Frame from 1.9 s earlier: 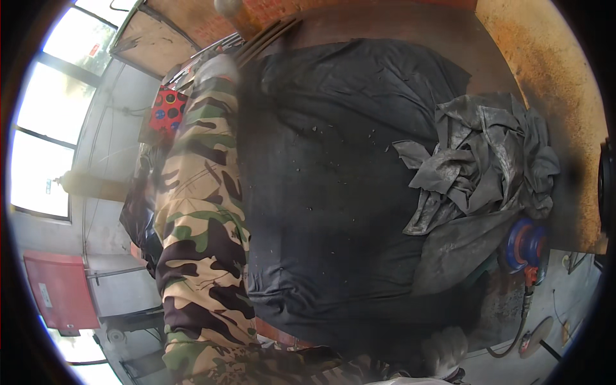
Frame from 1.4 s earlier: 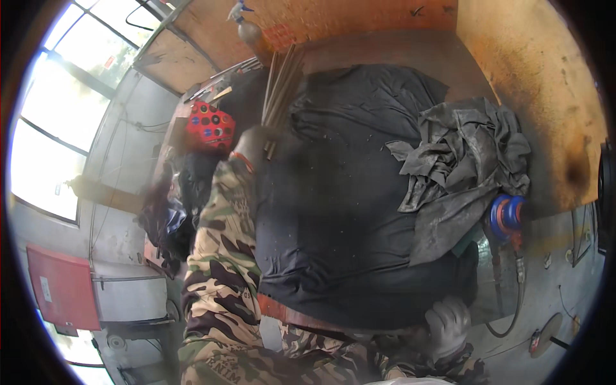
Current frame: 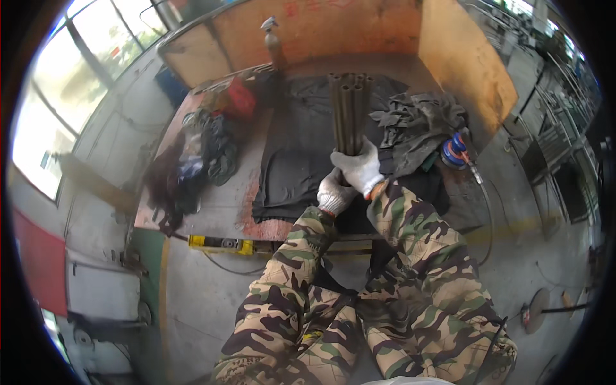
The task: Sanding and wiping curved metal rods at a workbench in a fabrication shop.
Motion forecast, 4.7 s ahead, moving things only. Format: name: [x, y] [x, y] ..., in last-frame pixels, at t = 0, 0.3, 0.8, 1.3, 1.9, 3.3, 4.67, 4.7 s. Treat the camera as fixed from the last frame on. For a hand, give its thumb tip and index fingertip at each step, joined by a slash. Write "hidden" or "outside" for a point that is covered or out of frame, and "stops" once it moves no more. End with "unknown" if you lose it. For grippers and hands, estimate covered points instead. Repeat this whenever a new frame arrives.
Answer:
bundle of metal rods: [348, 130] [319, 134] [335, 149] [345, 168] [323, 173] [322, 181] [315, 183] [316, 182]
left hand: [358, 184]/[349, 171] [327, 180]/[324, 171] [340, 184]/[334, 173] [298, 198]/[290, 185] [283, 191]/[283, 182] [304, 206]/[286, 172] [293, 196]/[272, 166] [294, 197]/[273, 166]
right hand: [331, 155]/[336, 146] [311, 166]/[318, 144] [322, 172]/[330, 162] [319, 171]/[318, 170] [296, 238]/[294, 226] [366, 188]/[367, 152] [365, 173]/[361, 147] [364, 175]/[361, 147]

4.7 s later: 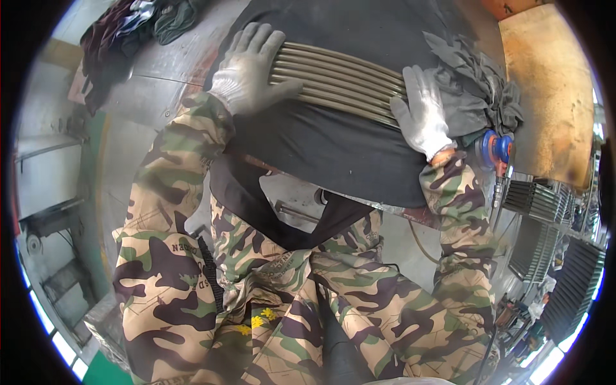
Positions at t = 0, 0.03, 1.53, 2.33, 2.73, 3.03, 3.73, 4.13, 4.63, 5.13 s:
bundle of metal rods: [335, 81] [337, 82] [354, 85] [354, 85] [368, 86] [374, 86] stops
blue pneumatic disc sander: [496, 151] [496, 151] [496, 151] [496, 151] [496, 151] [494, 149] [526, 193] [504, 176] [449, 162] [441, 172]
left hand: [290, 82]/[280, 30] [291, 84]/[282, 30] [267, 180]/[286, 125] [269, 101]/[260, 50] [304, 94]/[309, 35] [286, 90]/[292, 32] [292, 81]/[299, 28] [295, 86]/[298, 33] [297, 84]/[302, 33] [318, 97]/[342, 50]
right hand: [394, 101]/[410, 70] [394, 102]/[410, 71] [401, 189]/[424, 149] [421, 139]/[438, 110] [408, 109]/[426, 82] [486, 120]/[503, 104] [543, 209]/[540, 191] [518, 177]/[511, 159] [466, 165]/[458, 151] [446, 169]/[447, 154]

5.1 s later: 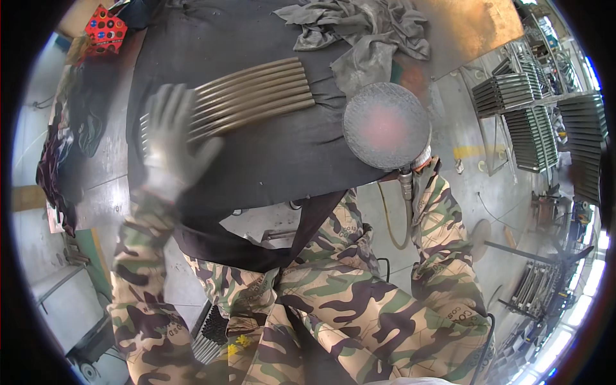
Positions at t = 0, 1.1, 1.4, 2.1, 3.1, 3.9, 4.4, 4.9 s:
blue pneumatic disc sander: [386, 127] [387, 125] [381, 127] [376, 130] [375, 138] [378, 133] [379, 134] [375, 124]
left hand: [208, 138]/[195, 89] [374, 182]/[387, 159] [376, 177]/[385, 154] [380, 178]/[373, 130] [345, 126]/[337, 99] [342, 125]/[334, 121] [368, 170]/[357, 85] [395, 157]/[352, 80]
right hand: [391, 121]/[384, 106] [394, 119]/[383, 105] [375, 136]/[378, 107] [406, 107]/[372, 96] [395, 116]/[365, 98] [395, 110]/[382, 94] [401, 116]/[380, 95] [393, 112]/[366, 90]

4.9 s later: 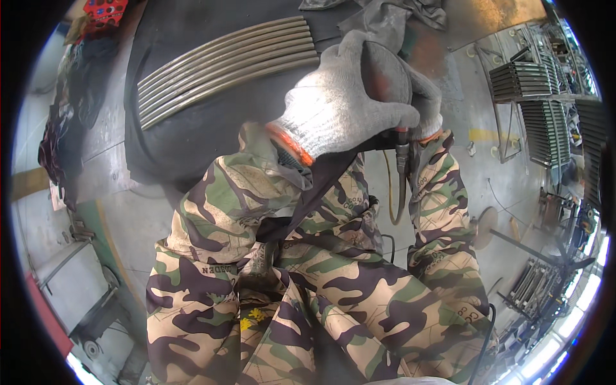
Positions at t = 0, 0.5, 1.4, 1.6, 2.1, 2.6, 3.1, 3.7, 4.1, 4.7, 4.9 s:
blue pneumatic disc sander: [387, 85] [384, 85] [385, 84] [382, 79] [381, 76] [382, 74] [377, 83] [392, 98] [437, 106] [451, 117] [435, 110]
flat metal blade: hidden hidden hidden hidden hidden hidden hidden hidden [125, 119] [125, 119] [156, 127]
left hand: [408, 122]/[363, 39] [376, 79]/[342, 44] [386, 95]/[363, 69] [383, 83]/[362, 73] [378, 75]/[372, 71] [376, 75]/[367, 82] [366, 77]/[359, 77] [325, 114]/[309, 83] [234, 102]/[223, 91] [169, 134]/[160, 125] [160, 157]/[150, 143]
right hand: [407, 76]/[378, 53] [403, 74]/[380, 56] [402, 67]/[376, 56] [397, 67]/[374, 56] [394, 68]/[373, 56] [396, 69]/[374, 56] [399, 70]/[377, 57] [420, 85]/[396, 67] [455, 99]/[447, 90] [462, 113]/[465, 98] [458, 103]/[457, 91]

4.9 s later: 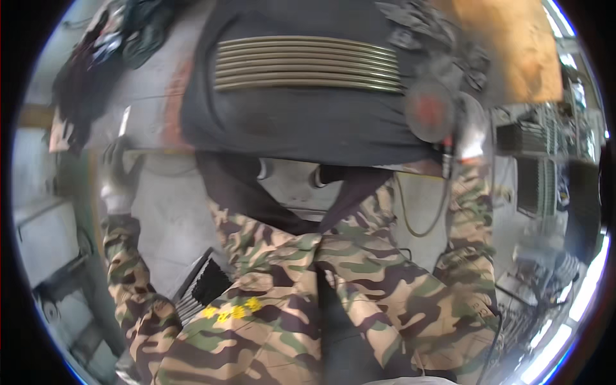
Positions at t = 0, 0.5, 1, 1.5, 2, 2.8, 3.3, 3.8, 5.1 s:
blue pneumatic disc sander: [433, 113] [438, 114] [438, 114] [427, 117] [437, 120] [441, 120] [443, 121] hidden [440, 119]
flat metal blade: [124, 121] [190, 116] [319, 124] [446, 151] [456, 144] [459, 140] [461, 140] stops
left hand: [132, 155]/[124, 140] [165, 157]/[162, 143] [413, 178]/[420, 172] [414, 144]/[430, 78] [429, 149]/[443, 82] [433, 149]/[446, 81] [434, 148]/[447, 81] unknown
right hand: [459, 106]/[458, 93] [474, 149]/[470, 139] [416, 193]/[417, 183] [441, 167]/[442, 167] [454, 158]/[456, 157] [458, 156]/[459, 156] [459, 154]/[461, 161] [460, 153]/[462, 159] [468, 153]/[468, 152]

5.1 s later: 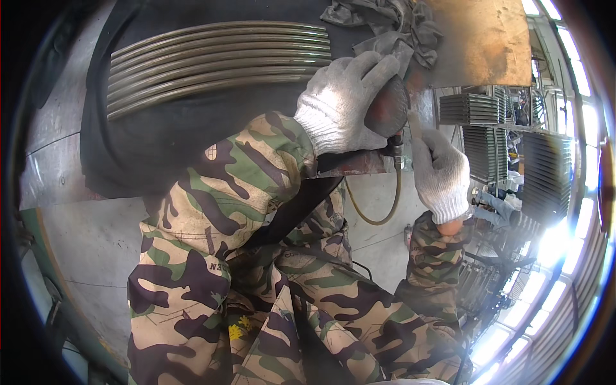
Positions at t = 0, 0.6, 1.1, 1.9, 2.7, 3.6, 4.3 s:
blue pneumatic disc sander: [388, 106] [387, 104] [387, 103] [378, 93] [371, 91] [371, 87] [368, 86]
flat metal blade: [415, 125] [413, 117] [413, 117] [400, 96] [392, 94] [398, 95] [392, 84]
left hand: [378, 132]/[395, 64] [379, 129]/[393, 62] [378, 129]/[392, 61] [393, 106]/[362, 105] [367, 87]/[360, 96] [375, 83]/[365, 102] [368, 93]/[359, 111]
right hand: [418, 140]/[417, 137] [422, 130]/[419, 124] [418, 132]/[411, 122] [398, 107]/[390, 107] [389, 106]/[382, 104] [396, 106]/[392, 105] [388, 92]/[389, 91]

